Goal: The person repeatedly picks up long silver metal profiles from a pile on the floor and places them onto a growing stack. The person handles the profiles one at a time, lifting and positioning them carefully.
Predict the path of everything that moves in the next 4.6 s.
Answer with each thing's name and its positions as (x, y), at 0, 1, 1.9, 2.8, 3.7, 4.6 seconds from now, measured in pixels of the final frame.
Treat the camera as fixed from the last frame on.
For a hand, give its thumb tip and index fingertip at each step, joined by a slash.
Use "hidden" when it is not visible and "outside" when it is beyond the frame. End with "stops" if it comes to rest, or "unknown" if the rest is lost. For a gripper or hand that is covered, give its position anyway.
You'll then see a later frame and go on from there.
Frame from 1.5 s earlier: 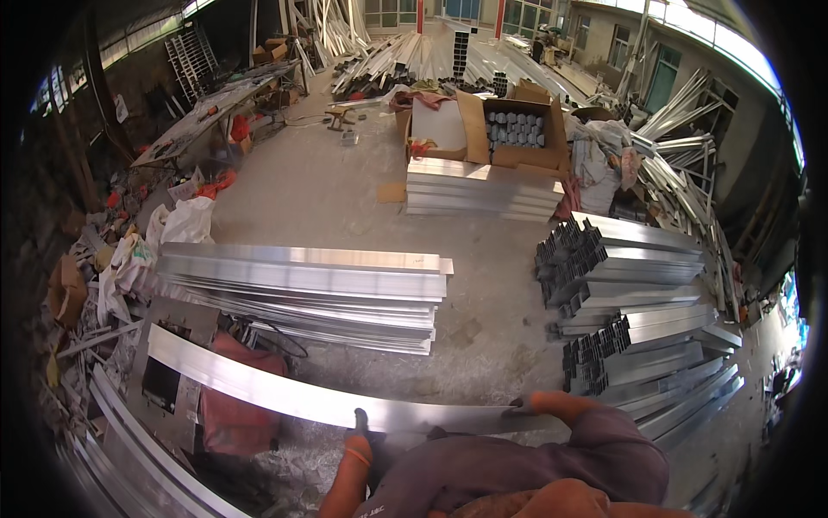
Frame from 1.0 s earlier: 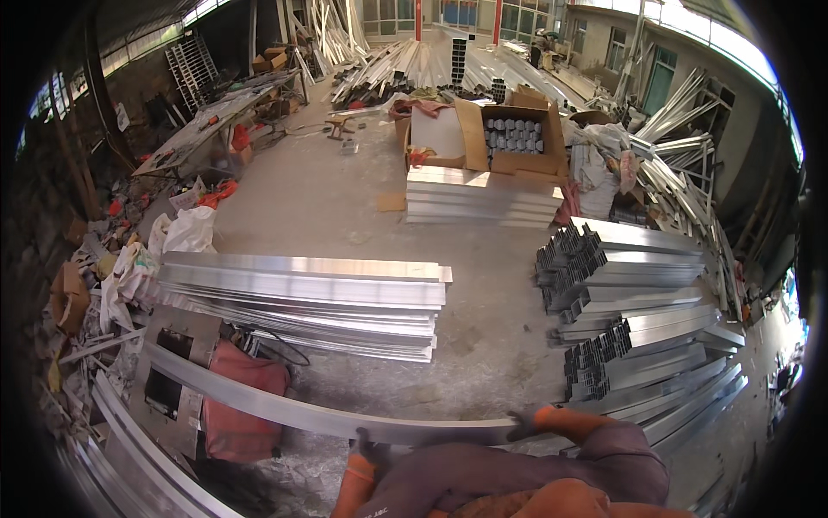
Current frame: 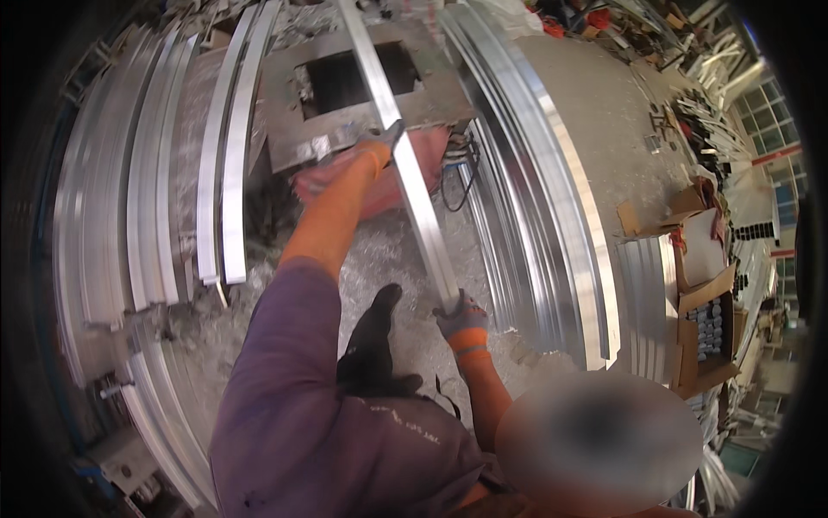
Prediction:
long silver metal profile: (404, 155) (448, 304) (449, 294) (470, 306) (451, 255) (397, 170)
left hand: (398, 125)/(387, 139) (457, 404)/(451, 395) (467, 371)/(455, 363) (461, 333)/(486, 342) (444, 304)/(465, 309) (378, 96)/(372, 122)
right hand: (433, 315)/(456, 296) (474, 475)/(486, 467) (474, 493)/(479, 488) (494, 499)/(501, 493) (483, 463)/(491, 454) (440, 283)/(450, 272)

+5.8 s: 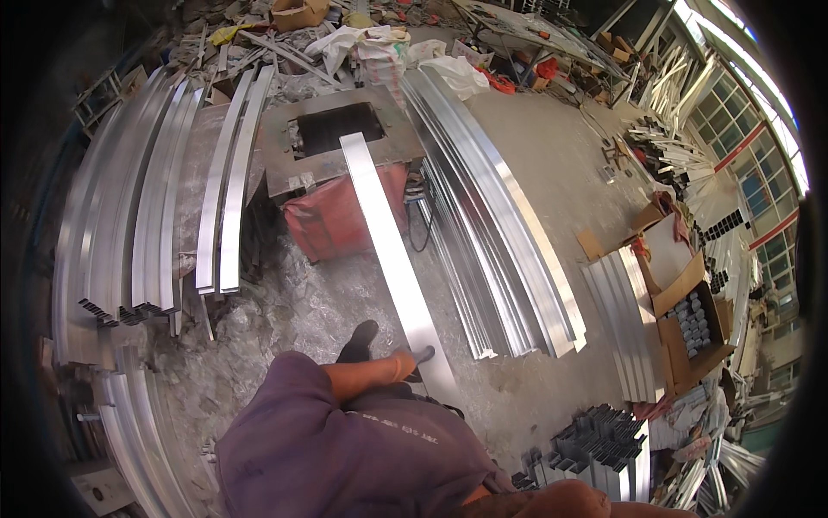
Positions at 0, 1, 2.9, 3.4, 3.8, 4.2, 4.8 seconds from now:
long silver metal profile: (404, 285) (395, 197) (375, 301) (217, 203) (205, 180) (204, 214) (210, 229)
left hand: (431, 347)/(425, 358) (357, 183)/(366, 192) (389, 344)/(395, 350) (183, 355)/(190, 354) (183, 416)/(193, 415) (182, 383)/(191, 382) (167, 339)/(175, 338)
right hand: (487, 459)/(487, 466) (426, 325)/(436, 335) (446, 493)/(450, 489) (305, 298)/(310, 309) (238, 205)/(249, 222) (243, 251)/(252, 249) (290, 340)/(294, 351)

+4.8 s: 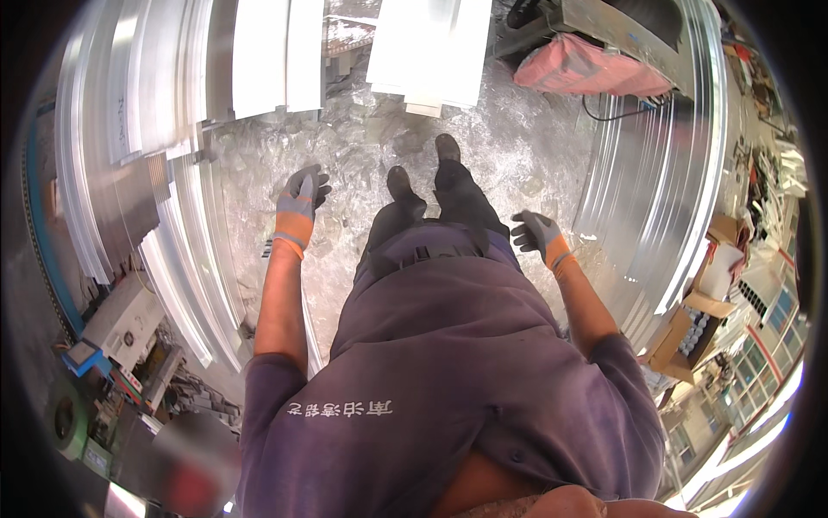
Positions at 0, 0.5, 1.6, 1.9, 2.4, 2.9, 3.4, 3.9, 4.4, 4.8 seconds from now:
long silver two-part metal profile: (305, 45) (305, 45) (305, 45) (305, 45) (305, 45) (305, 45) outside outside outside (324, 4)
left hand: (313, 177)/(321, 170) (423, 238)/(436, 225) (354, 291)/(361, 289) (342, 308)/(353, 296) (463, 247)/(477, 229) (356, 157)/(362, 149) (289, 102)/(295, 106) (337, 99)/(355, 93) (315, 119)/(331, 117) (313, 116)/(318, 128)
right hand: (525, 213)/(516, 220) (518, 249)/(512, 246) (557, 309)/(549, 295) (559, 306)/(548, 295) (545, 305)/(535, 292) (567, 248)/(563, 240) (550, 268)/(551, 264) (531, 183)/(525, 181) (516, 190)/(508, 187) (553, 185)/(542, 179)

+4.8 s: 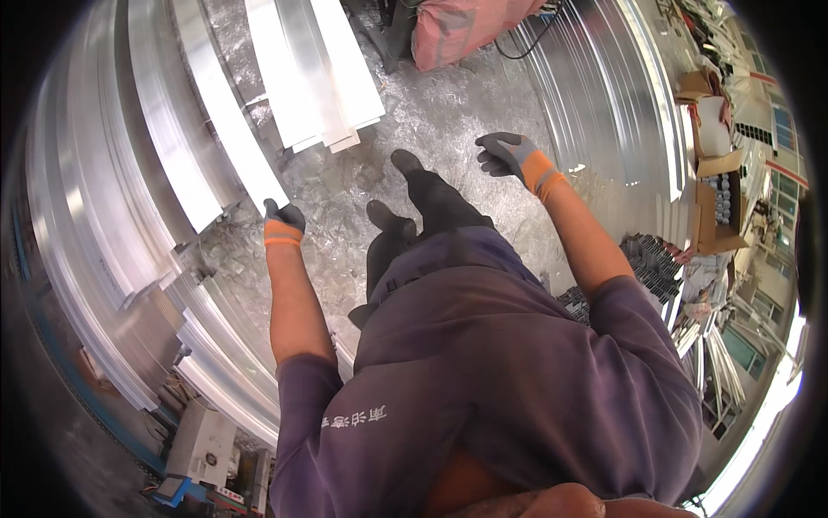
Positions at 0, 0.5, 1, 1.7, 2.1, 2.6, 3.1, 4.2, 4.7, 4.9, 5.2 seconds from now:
long silver two-part metal profile: (222, 104) (262, 86) (392, 91) (543, 100) (600, 87) outside outside (607, 160) (565, 100) (572, 58) outside
left hand: (266, 198)/(274, 207) (310, 194)/(324, 192) (292, 144)/(324, 143) (485, 98)/(498, 102) (540, 85)/(543, 96) outside outside (578, 168)/(563, 169) (563, 185)/(563, 184) (534, 72)/(539, 79) outside
right hand: (487, 142)/(476, 144) (305, 149)/(321, 152) (417, 168)/(426, 151) (573, 265)/(589, 236) (601, 246)/(599, 234) (569, 89)/(561, 92) (544, 41)/(539, 48) (598, 312)/(594, 308) (573, 325)/(574, 320) (582, 266)/(589, 249) (567, 157)/(577, 141)

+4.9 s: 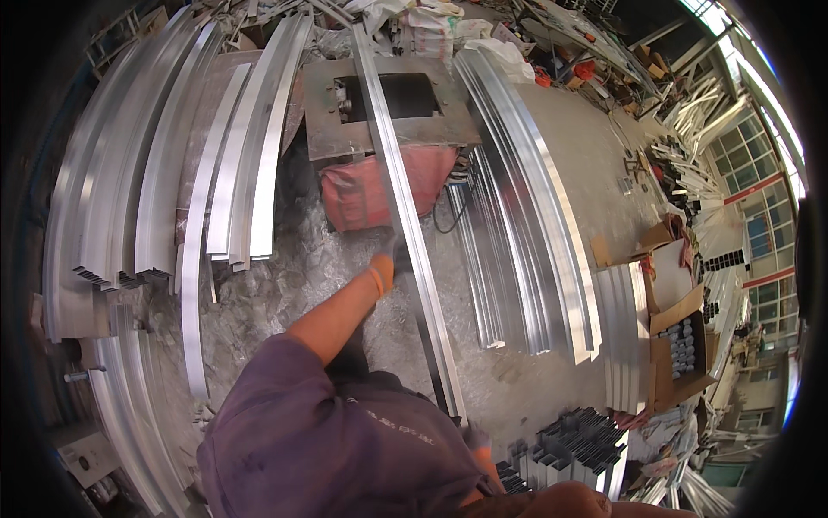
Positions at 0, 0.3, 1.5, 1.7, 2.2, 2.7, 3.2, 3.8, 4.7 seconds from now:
long silver two-part metal profile: (406, 214) (394, 152) (409, 242) (413, 263) (409, 262) (399, 177) (387, 104) (410, 195) (429, 278)
left hand: (401, 235)/(412, 242) (400, 153)/(383, 147) (436, 326)/(418, 317) (447, 376)/(431, 372) (419, 305)/(418, 310) (380, 228)/(381, 230) (317, 318)/(321, 320) (398, 192)/(387, 199) (440, 343)/(438, 347)
right hand: (450, 433)/(464, 418) (417, 316)/(438, 303) (447, 446)/(460, 431) (451, 475)/(464, 464) (460, 463)/(471, 454) (440, 317)/(438, 320) (410, 168)/(406, 152) (451, 378)/(451, 373) (477, 496)/(476, 495)

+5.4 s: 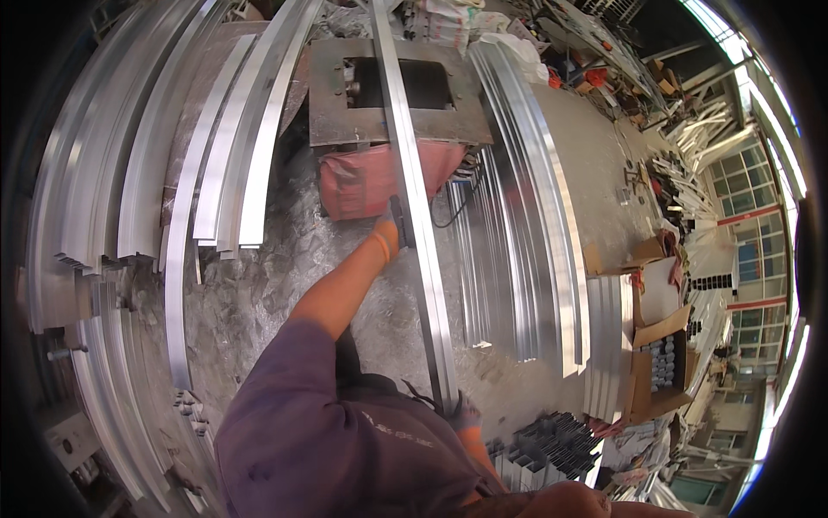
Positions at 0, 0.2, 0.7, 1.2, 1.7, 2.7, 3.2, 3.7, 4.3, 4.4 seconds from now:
long silver two-part metal profile: (417, 201) (410, 139) (401, 107) (417, 195) (421, 265) (411, 266) (419, 281) (407, 275) (407, 275) (412, 270)
left hand: (399, 200)/(418, 209) (358, 245)/(369, 252) (315, 257)/(317, 258) (426, 171)/(404, 169) (438, 305)/(428, 306) (399, 263)/(413, 266) (380, 265)/(419, 269) (369, 264)/(422, 267) (389, 261)/(420, 265) (392, 259)/(423, 264)
right hand: (438, 410)/(459, 390) (429, 315)/(452, 293) (403, 219)/(422, 203) (433, 418)/(449, 406) (436, 496)/(452, 482) (480, 481)/(489, 469) (521, 458)/(515, 462) (504, 478)/(504, 475) (471, 488)/(493, 471) (471, 486)/(493, 469)

